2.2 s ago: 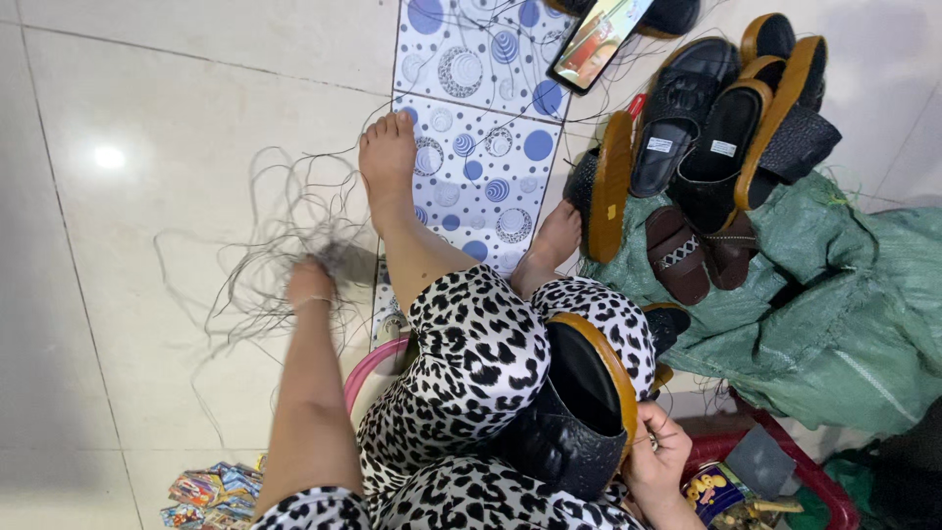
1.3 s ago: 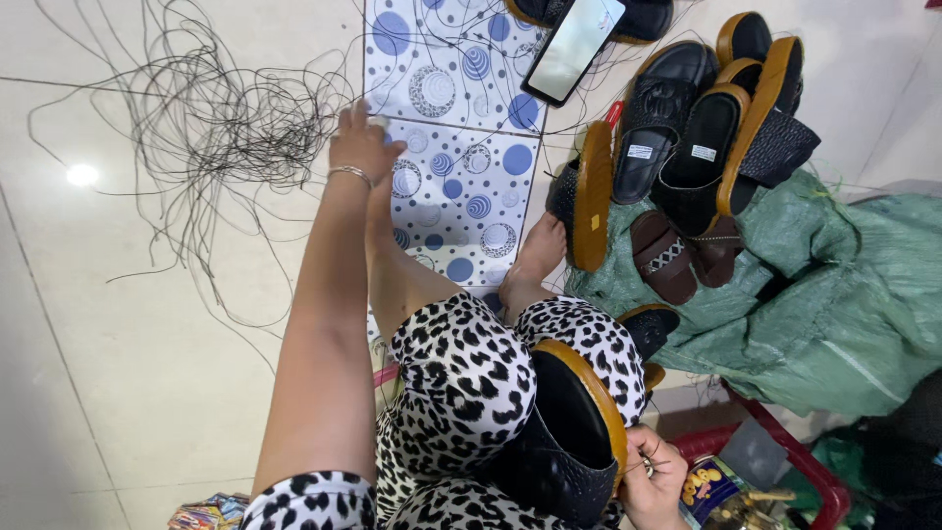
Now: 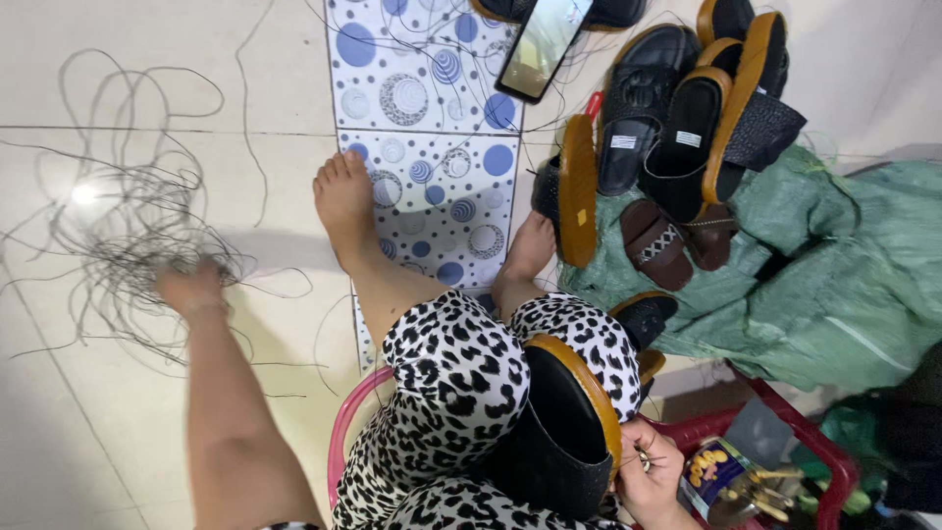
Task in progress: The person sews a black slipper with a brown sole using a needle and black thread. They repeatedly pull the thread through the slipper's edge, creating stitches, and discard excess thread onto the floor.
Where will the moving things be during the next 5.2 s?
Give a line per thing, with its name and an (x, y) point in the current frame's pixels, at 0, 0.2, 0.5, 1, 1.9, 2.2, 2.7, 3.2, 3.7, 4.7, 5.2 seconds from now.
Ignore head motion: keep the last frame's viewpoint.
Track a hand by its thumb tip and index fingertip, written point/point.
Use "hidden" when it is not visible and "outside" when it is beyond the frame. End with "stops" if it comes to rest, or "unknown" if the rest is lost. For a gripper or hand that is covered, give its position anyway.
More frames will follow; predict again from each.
black slipper with brown sole: (559, 427) (559, 426) (549, 424) (534, 423) outside (561, 529) (557, 508) (550, 493) (553, 508) (548, 487) outside
sewing awl needle: (645, 461) (643, 457) (633, 450) (609, 431) (625, 503) (613, 517) (589, 487) (576, 462) hidden hidden (591, 486)
left hand: (202, 264)/(181, 262) (125, 152)/(104, 133) (371, 147)/(349, 143) (336, 214)/(333, 205) outside/(566, 503) (553, 482)/(553, 448) (560, 463)/(515, 438) (557, 451)/(544, 421) (562, 460)/(540, 426) (537, 484)/(531, 473) outside/(519, 491)
right hand: (621, 436)/(611, 451) (619, 433)/(609, 447) (609, 429)/(599, 442) (583, 411)/(571, 421) (631, 515)/(611, 479) outside/(599, 504) (629, 507)/(577, 475) (637, 516)/(568, 451) (595, 494)/(579, 461) outside/(683, 466) (620, 501)/(591, 482)

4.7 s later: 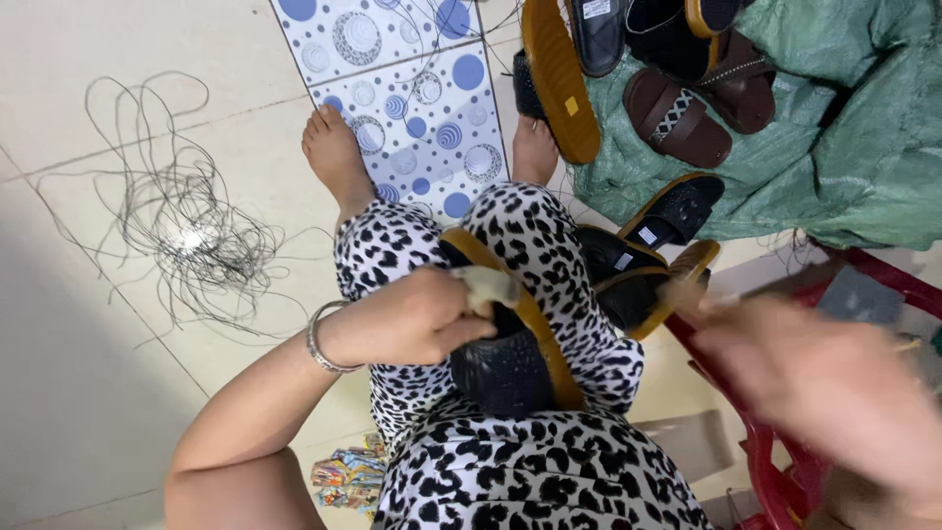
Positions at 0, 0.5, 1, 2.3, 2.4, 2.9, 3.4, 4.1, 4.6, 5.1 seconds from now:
sewing awl needle: hidden (567, 333) (565, 330) (566, 323) (565, 324) (685, 342) (663, 376) hidden hidden hidden
black thread strand: hidden hidden hidden hidden hidden (602, 318) (588, 353) (486, 320) (374, 283) (317, 237)
left hand: (495, 332)/(490, 324) (478, 367)/(450, 323) (517, 383)/(481, 338) (468, 408)/(467, 412) (476, 378)/(479, 384) (495, 327)/(485, 322) (445, 329)/(446, 312) (383, 307)/(380, 308) (217, 263)/(297, 279) (180, 178)/(216, 205)
right hand: (700, 365)/(663, 294) (606, 347)/(561, 327) (607, 349)/(556, 326) (564, 341)/(560, 299) (564, 342)/(560, 300) (693, 372)/(653, 319) (614, 412)/(607, 389) (735, 206)/(735, 196) (573, 345)/(559, 308) (624, 273)/(613, 271)

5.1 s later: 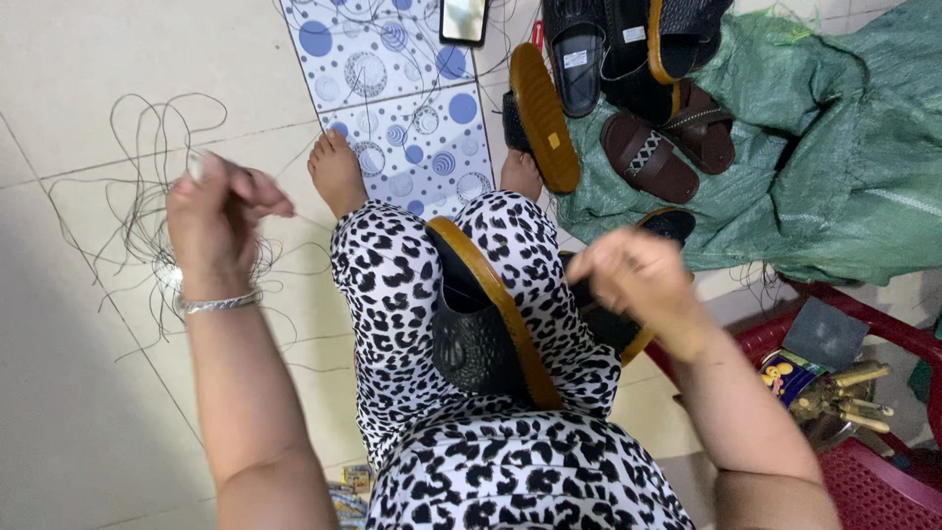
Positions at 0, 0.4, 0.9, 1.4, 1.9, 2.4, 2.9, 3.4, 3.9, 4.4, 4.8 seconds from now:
black slipper with brown sole: (489, 318) (489, 318) (503, 333) (505, 326) (502, 326) (502, 334) (497, 332) (497, 332) (497, 332) (497, 332) (487, 335)
sewing awl needle: hidden (570, 306) (544, 328) (531, 319) (527, 319) (561, 325) (617, 331) (771, 277) (906, 230) (600, 323) (582, 334)
black thread strand: (324, 228) (471, 313) (479, 325) (474, 322) (469, 320) (536, 321) (424, 303) (411, 297) (294, 309) hidden hidden
left hand: (212, 163)/(239, 191) (465, 322)/(438, 340) (494, 343)/(439, 357) (502, 339)/(452, 355) (443, 328)/(441, 327) (485, 318)/(491, 309) (400, 279)/(396, 257) (373, 280)/(370, 263) (176, 274)/(178, 261) (466, 397)/(459, 389) (464, 310)/(417, 325)
right hand: (596, 261)/(588, 264) (589, 314)/(554, 289) (584, 336)/(534, 327) (574, 349)/(530, 323) (534, 337)/(529, 319) (616, 350)/(574, 312) (594, 316)/(581, 320) (571, 373)/(552, 371) (846, 218)/(856, 207) (557, 317)/(553, 292) (559, 322)/(543, 358)

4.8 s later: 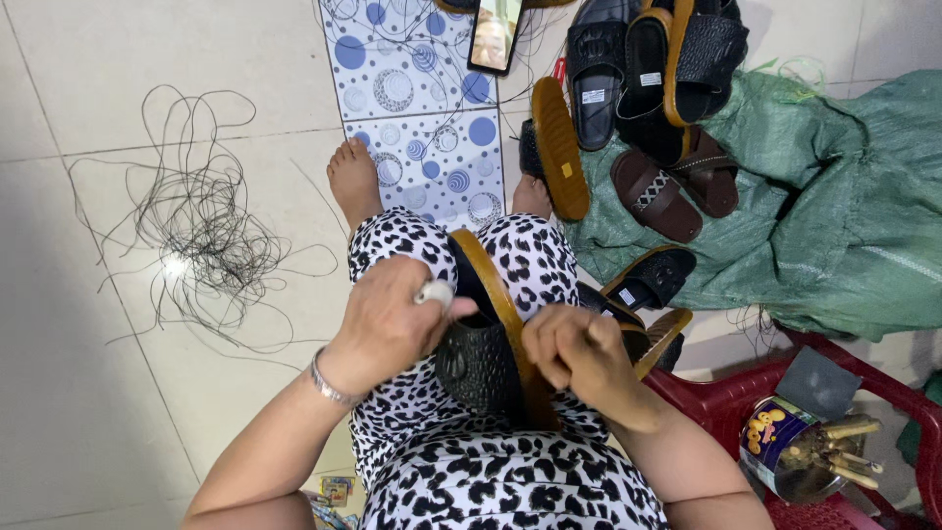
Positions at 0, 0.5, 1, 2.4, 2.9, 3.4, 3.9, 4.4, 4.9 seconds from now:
black slipper with brown sole: (492, 336) (494, 331) (492, 347) (498, 343) (509, 347) (509, 347) (509, 347) (509, 347) (506, 367)
sewing awl needle: (589, 339) (670, 280) (536, 324) (582, 334) (802, 260) outside (615, 335) (613, 342) hidden
left hand: (472, 307)/(425, 317) (271, 269)/(245, 271) (504, 309)/(478, 286) (487, 324)/(492, 318) (427, 294)/(435, 267) (414, 373)/(367, 379) (244, 75)/(288, 35) (549, 371)/(527, 335) (217, 320)/(186, 320)
right hand: (567, 324)/(547, 360) (651, 294)/(654, 239) (578, 336)/(535, 317) (628, 355)/(584, 315) (578, 378)/(571, 371) outside (568, 332)/(557, 343) (546, 330)/(535, 345) (494, 288)/(481, 241)

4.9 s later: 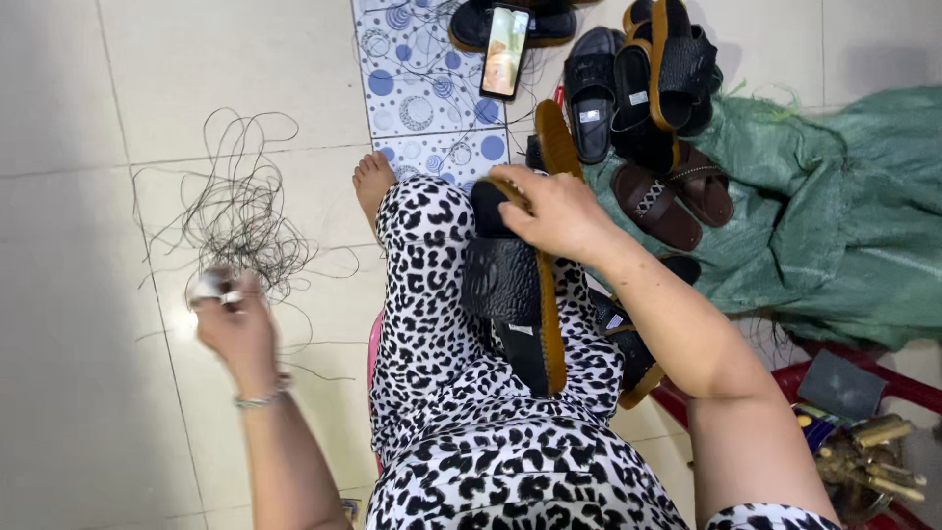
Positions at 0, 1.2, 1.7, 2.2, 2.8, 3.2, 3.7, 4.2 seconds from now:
sewing awl needle: hidden (561, 268) (560, 300) (553, 296) (546, 290) (540, 285) (542, 274) (541, 273)
left hand: (255, 274)/(230, 271) (511, 351)/(509, 335) (509, 340)/(507, 326) (510, 341)/(508, 333) (512, 292)/(499, 299) (524, 299)/(493, 297) (509, 277)/(484, 285) (508, 285)/(472, 292)
right hand: (503, 212)/(491, 175) (526, 270)/(526, 221) (582, 312)/(557, 295) (575, 306)/(555, 290) (554, 301)/(551, 278) (551, 293)/(548, 274) (553, 284)/(547, 265) (549, 282)/(545, 263)

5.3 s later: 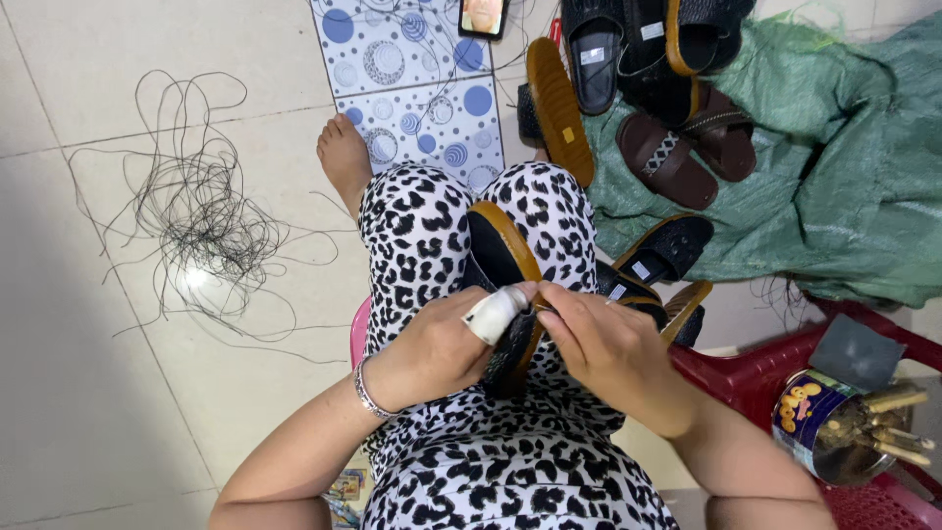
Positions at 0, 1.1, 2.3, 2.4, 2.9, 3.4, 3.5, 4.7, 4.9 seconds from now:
black slipper with brown sole: (503, 294) (491, 300) (491, 300) (491, 300) (491, 300) (486, 310) (485, 311) (500, 301) (493, 305)
sewing awl needle: (540, 306) hidden (596, 293) (587, 295) (542, 307) (537, 298) (521, 293) (595, 301) (639, 307)
black thread strand: hidden hidden (413, 236) (502, 315) hidden hidden hidden (561, 303) (559, 305)
left hand: (501, 320)/(526, 290) (496, 365)/(499, 330) (298, 176)/(350, 199) (462, 286)/(462, 282) (244, 265)/(220, 267) (516, 285)/(509, 256) (518, 280)/(510, 248) (490, 304)/(509, 251) (476, 294)/(470, 230)
right hand: (538, 317)/(538, 287) (519, 331)/(510, 324) (606, 258)/(590, 294) (594, 281)/(582, 317) (574, 316)/(545, 296) (564, 314)/(552, 292) (536, 307)/(534, 287) (645, 329)/(589, 291) (621, 322)/(602, 289)

